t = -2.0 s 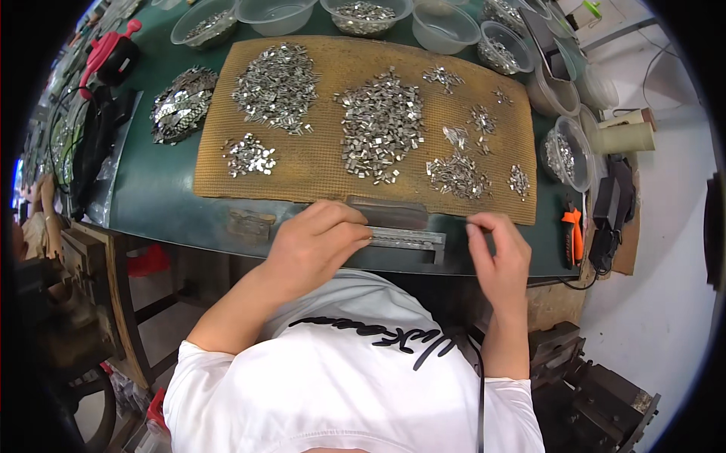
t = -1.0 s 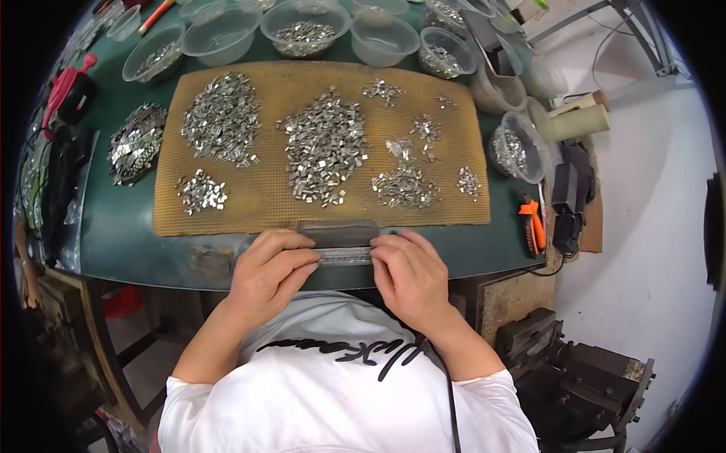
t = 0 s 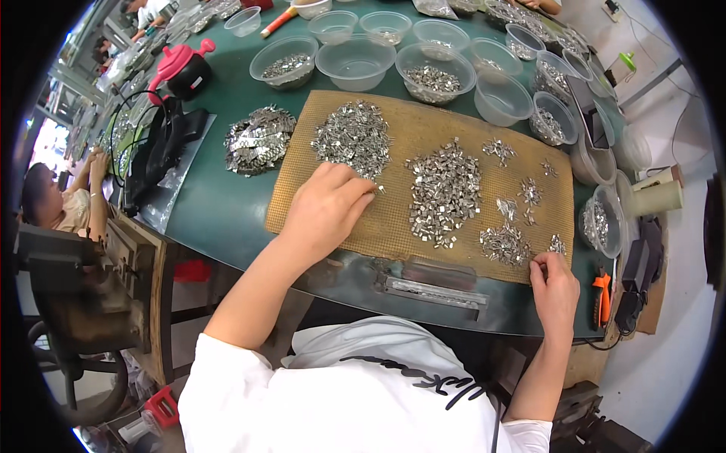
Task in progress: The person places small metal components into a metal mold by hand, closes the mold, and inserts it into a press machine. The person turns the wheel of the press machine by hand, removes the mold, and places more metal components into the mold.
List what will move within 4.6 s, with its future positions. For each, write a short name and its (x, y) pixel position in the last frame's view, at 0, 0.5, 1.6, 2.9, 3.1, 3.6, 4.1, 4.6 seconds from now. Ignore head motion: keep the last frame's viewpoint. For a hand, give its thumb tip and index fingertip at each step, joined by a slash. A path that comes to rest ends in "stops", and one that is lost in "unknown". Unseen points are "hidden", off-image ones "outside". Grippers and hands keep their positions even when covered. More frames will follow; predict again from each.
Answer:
long narrow metal mold: (432, 293) (432, 293) (432, 293) (438, 282) (438, 283) (425, 274) (423, 287) (423, 287)
left hand: (367, 198)/(368, 187) (393, 193)/(393, 185) (407, 249)/(413, 239) (426, 288)/(430, 278) (425, 290)/(431, 277) (413, 285)/(420, 272) (349, 227)/(352, 209) (363, 234)/(367, 200)
right hand: (534, 263)/(539, 262) (479, 284)/(483, 278) (532, 248)/(534, 240) (480, 285)/(482, 279) (461, 290)/(463, 283) (453, 290)/(452, 279) (446, 254)/(438, 241) (386, 185)/(368, 157)

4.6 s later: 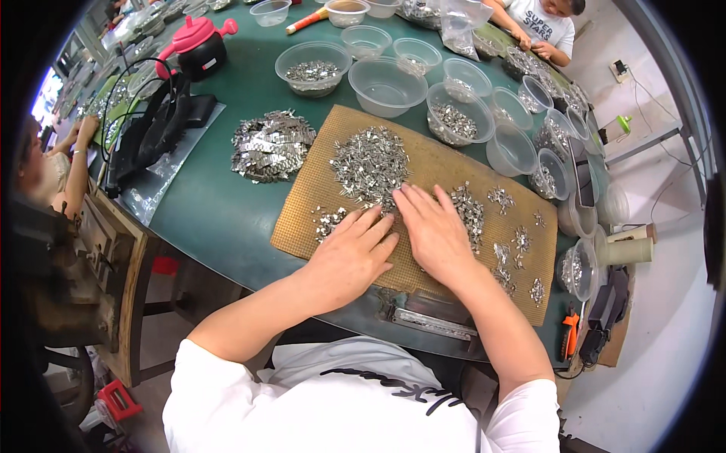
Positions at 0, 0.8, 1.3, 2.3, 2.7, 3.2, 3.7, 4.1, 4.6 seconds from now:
left hand: (384, 267)/(394, 234) (378, 234)/(386, 217) (406, 218)/(406, 211) (396, 275)/(398, 265) (378, 273)/(384, 256) (374, 283)/(379, 269) (382, 298)/(383, 291) (385, 289)/(388, 283) (411, 302)/(416, 297)
right hand: (412, 221)/(400, 190) (406, 224)/(412, 217) (442, 247)/(444, 240) (460, 325)/(461, 321) (455, 327)/(458, 321) (454, 330)/(454, 320) (392, 256)/(403, 248) (427, 264)/(432, 260) (456, 324)/(460, 319)

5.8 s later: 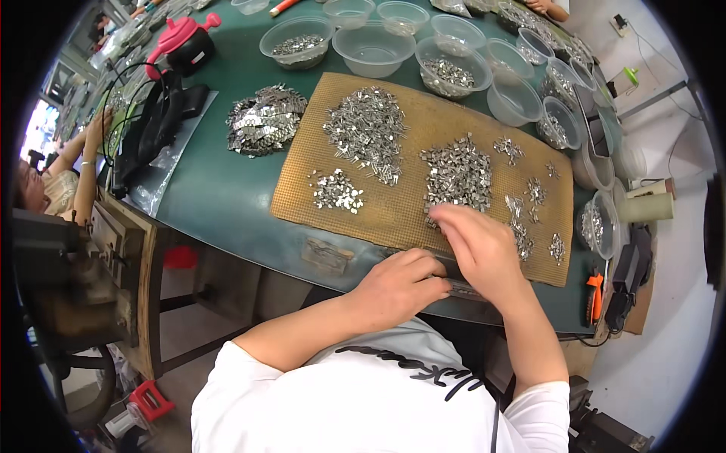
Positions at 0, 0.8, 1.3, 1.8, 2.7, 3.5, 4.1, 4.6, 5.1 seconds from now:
long narrow metal mold: (456, 290) (448, 281) (440, 277) (442, 287) (439, 272) (435, 315) hidden hidden (453, 287)
left hand: (436, 297)/(445, 287) (437, 286)/(444, 271) (427, 273)/(435, 259) (393, 187)/(397, 177) (396, 173)/(398, 166) (417, 268)/(417, 261) (468, 350)/(482, 336) (450, 374)/(465, 363) (439, 297)/(455, 281)
right hand: (443, 228)/(438, 215) (444, 227)/(450, 223) (459, 282)/(463, 274) (462, 298)/(466, 292) (464, 286)/(464, 278) (462, 346)/(456, 327) (483, 348)/(484, 326) (486, 373)/(490, 357) (474, 294)/(476, 289)

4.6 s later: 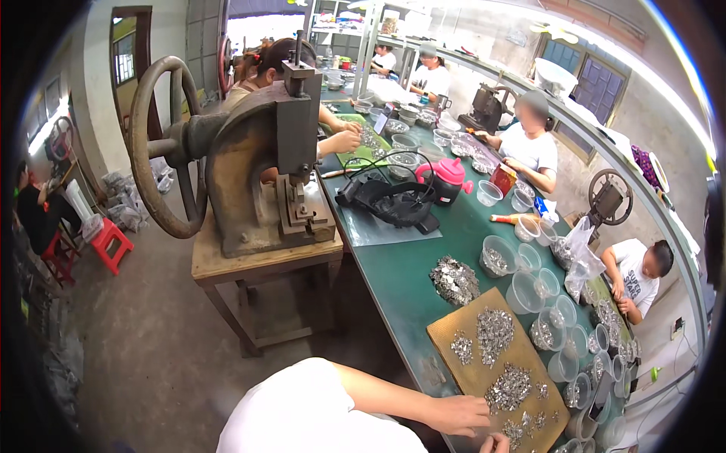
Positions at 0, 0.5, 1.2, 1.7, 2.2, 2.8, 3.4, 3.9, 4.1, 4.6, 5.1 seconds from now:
long narrow metal mold: hidden (494, 394) (493, 389) (496, 389) (503, 391) (517, 425) outside outside outside outside outside
left hand: (470, 432)/(487, 423) (484, 394)/(498, 387) unknown
right hand: (492, 437)/(495, 432) (501, 400)/(504, 398) (495, 396)/(502, 390) (497, 401)/(506, 390) (501, 414)/(517, 401) (505, 450)/(525, 442) outside outside outside unknown

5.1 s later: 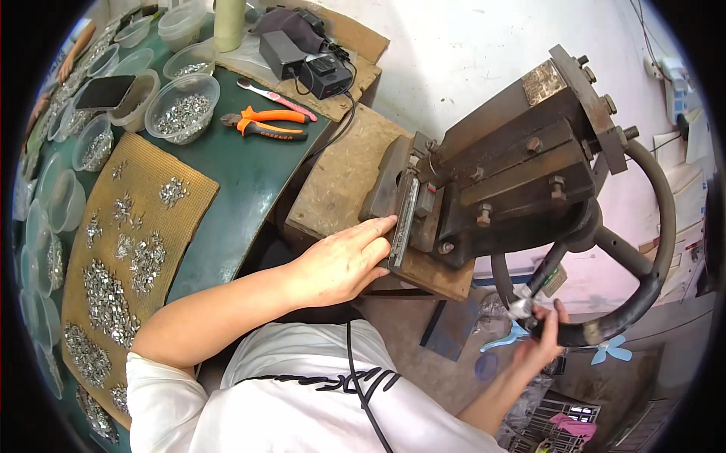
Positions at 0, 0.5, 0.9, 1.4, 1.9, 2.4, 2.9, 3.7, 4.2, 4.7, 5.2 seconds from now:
long narrow metal mold: (403, 221) (410, 192) (415, 177) (410, 191) (411, 189) (414, 192) (414, 191) (413, 192) (285, 263) outside (191, 380)
press machine hand wheel: (586, 232) (582, 232) (582, 237) (578, 237) (582, 229) (581, 233) (579, 234) (580, 229) (565, 264) hidden hidden
left hand: (379, 273)/(375, 253) (390, 231)/(387, 213) (402, 220)/(399, 205) (405, 228)/(410, 190) (405, 232)/(409, 189) (405, 230)/(408, 189) (405, 234)/(406, 193) (419, 238)/(414, 186) (286, 285)/(266, 277) outside (215, 386)/(193, 388)
right hand: (550, 310)/(557, 298) (643, 285)/(633, 271) (638, 293)/(631, 277) (618, 297)/(627, 290) (590, 312)/(600, 305) (659, 253)/(653, 249) (647, 270)/(643, 265) (635, 297)/(635, 286) (514, 320)/(559, 288) (186, 354)/(165, 346) (198, 353)/(182, 347)

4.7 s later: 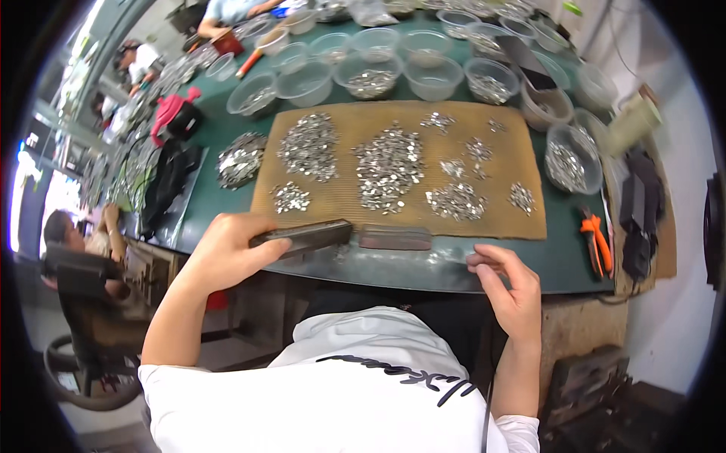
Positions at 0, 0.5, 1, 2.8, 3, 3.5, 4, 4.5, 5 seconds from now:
long narrow metal mold: (297, 238) (426, 268) (414, 259) (384, 258) (381, 256) (392, 241) stops
shiny metal link band piece: hidden hidden hidden (302, 204) (247, 168) hidden hidden hidden hidden
left hand: (284, 252)/(278, 233) (439, 294)/(430, 275) (400, 276)/(403, 252) (299, 214)/(296, 199) (253, 175)/(249, 163) (299, 189)/(303, 176) (373, 244)/(378, 231) stops
right hand: (481, 267)/(480, 247) (460, 270)/(456, 253) (441, 275)/(443, 247) (433, 276)/(437, 255) (439, 275)/(441, 255) (445, 249)/(447, 232) (494, 177)/(493, 173) (490, 175)/(492, 174) (493, 185)/(494, 179)

